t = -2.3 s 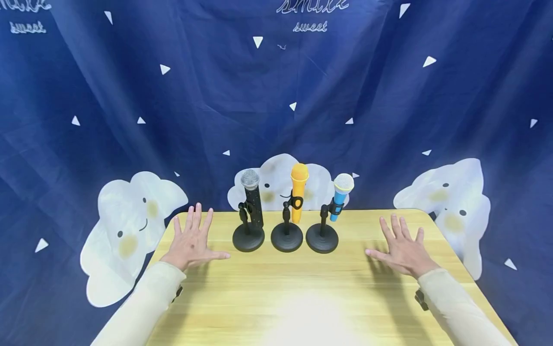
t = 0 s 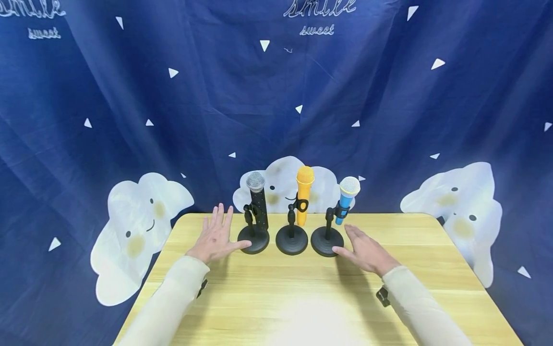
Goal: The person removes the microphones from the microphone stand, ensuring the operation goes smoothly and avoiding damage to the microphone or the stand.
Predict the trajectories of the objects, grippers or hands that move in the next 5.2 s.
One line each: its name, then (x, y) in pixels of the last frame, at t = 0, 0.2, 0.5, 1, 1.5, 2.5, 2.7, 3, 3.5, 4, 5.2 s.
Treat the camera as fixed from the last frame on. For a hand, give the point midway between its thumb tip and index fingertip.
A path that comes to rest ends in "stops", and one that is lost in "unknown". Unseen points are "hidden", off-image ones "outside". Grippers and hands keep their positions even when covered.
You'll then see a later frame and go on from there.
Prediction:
right hand: (340, 237) (337, 237) (332, 235) (323, 233) (315, 231) (304, 222) (300, 220) (292, 218) (288, 215) (286, 215) (275, 201)

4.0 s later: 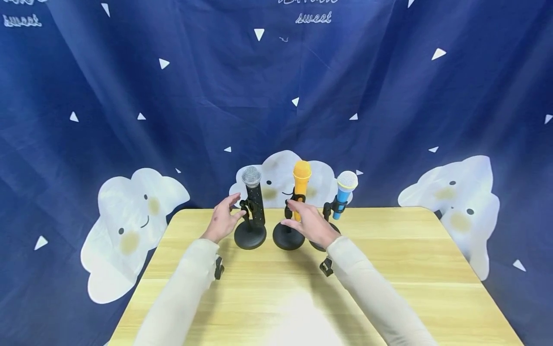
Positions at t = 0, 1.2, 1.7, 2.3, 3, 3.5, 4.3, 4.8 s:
black microphone with silver head: (255, 195) (255, 195) (256, 199) (259, 204) stops
left hand: (240, 203) (244, 202) (245, 205) (248, 209) stops
right hand: (283, 211) (271, 197) (271, 198) (267, 201) (259, 200) stops

